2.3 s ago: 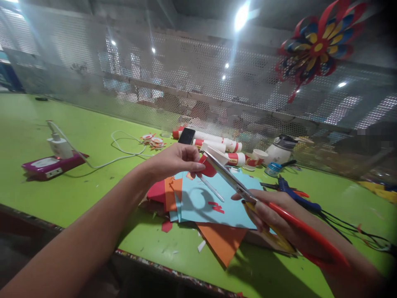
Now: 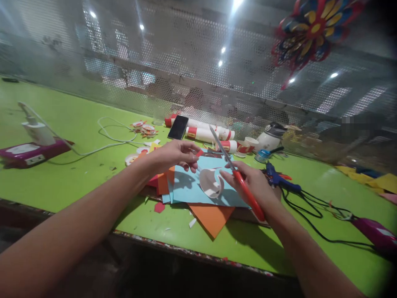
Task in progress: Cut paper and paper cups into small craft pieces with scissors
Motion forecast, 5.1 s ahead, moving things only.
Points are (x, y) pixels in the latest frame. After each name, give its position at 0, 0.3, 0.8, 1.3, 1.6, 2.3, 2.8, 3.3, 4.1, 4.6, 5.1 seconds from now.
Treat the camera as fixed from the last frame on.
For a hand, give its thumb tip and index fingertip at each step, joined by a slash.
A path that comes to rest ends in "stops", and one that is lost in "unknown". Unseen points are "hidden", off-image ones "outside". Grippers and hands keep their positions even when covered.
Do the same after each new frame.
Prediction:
large scissors with red and yellow handles: (236, 172) (225, 178) (266, 156) (230, 170) (231, 174) (244, 170) (244, 166) (248, 167) (239, 165) (240, 170) (237, 171)
small red paper strip: (199, 154) (200, 156) (203, 168) (214, 180) (216, 179) (219, 174) (218, 174) (222, 174) (213, 134) (228, 126) (224, 131)
white tape roll: (211, 183) (211, 181) (248, 167) (251, 164) stops
left hand: (201, 159)/(201, 156) (203, 161)/(199, 160) (208, 170)/(204, 172) (213, 183)/(213, 187) (217, 182)/(216, 183) (215, 180)/(217, 175) (217, 172)/(217, 172) (192, 182)/(197, 186) (206, 133)/(205, 140) (228, 125)/(224, 132) (220, 131)/(221, 139)
right hand: (221, 174)/(226, 172) (222, 183)/(220, 176) (254, 154)/(261, 153) (218, 175)/(218, 166) (221, 183)/(218, 168) (228, 170)/(227, 163) (229, 171)/(231, 161) (232, 168)/(233, 160) (236, 161)/(224, 166) (236, 169)/(222, 173) (236, 167)/(219, 172)

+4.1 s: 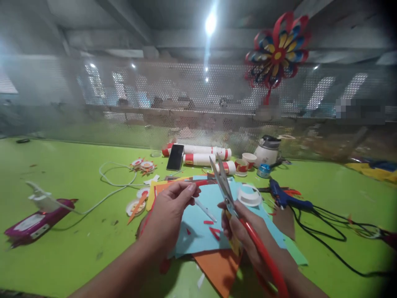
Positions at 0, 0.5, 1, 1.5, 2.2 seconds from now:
large scissors with red and yellow handles: (234, 214) (234, 223) (232, 223) (233, 221) (252, 204)
small red paper strip: (203, 182) (214, 178) (212, 180) (209, 181) (226, 216)
left hand: (196, 184)/(197, 189) (213, 178)/(211, 185) (208, 182)/(210, 189) (207, 181)/(207, 189) (227, 208)/(229, 216)
right hand: (228, 214)/(220, 212) (228, 230)/(219, 224) (228, 225)/(217, 220) (229, 220)/(220, 223) (238, 211)/(229, 200)

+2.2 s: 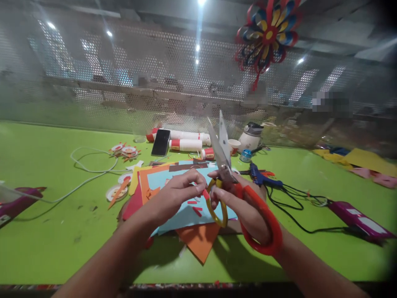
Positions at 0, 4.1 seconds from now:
small red paper strip: (205, 194) (168, 160)
left hand: (207, 187)/(208, 194) (166, 155)/(164, 160)

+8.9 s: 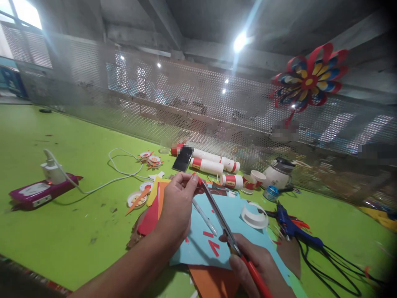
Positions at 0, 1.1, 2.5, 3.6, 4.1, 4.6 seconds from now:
large scissors with red and yellow handles: (234, 248) (233, 249) (233, 252) hidden hidden (244, 251)
right hand: (229, 253)/(221, 239) (226, 252)/(216, 242) (222, 254)/(215, 248) unknown

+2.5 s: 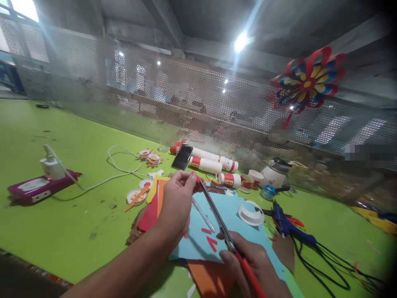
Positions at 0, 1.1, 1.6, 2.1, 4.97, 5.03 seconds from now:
large scissors with red and yellow handles: (231, 247) hidden hidden (242, 246) (234, 242) (234, 243)

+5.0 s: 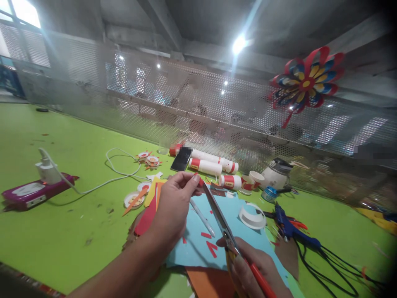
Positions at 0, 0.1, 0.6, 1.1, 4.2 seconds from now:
right hand: (231, 254)/(215, 251) (231, 255)/(215, 251) (230, 253)/(216, 253) (227, 251)/(216, 253) (231, 263)/(225, 240)

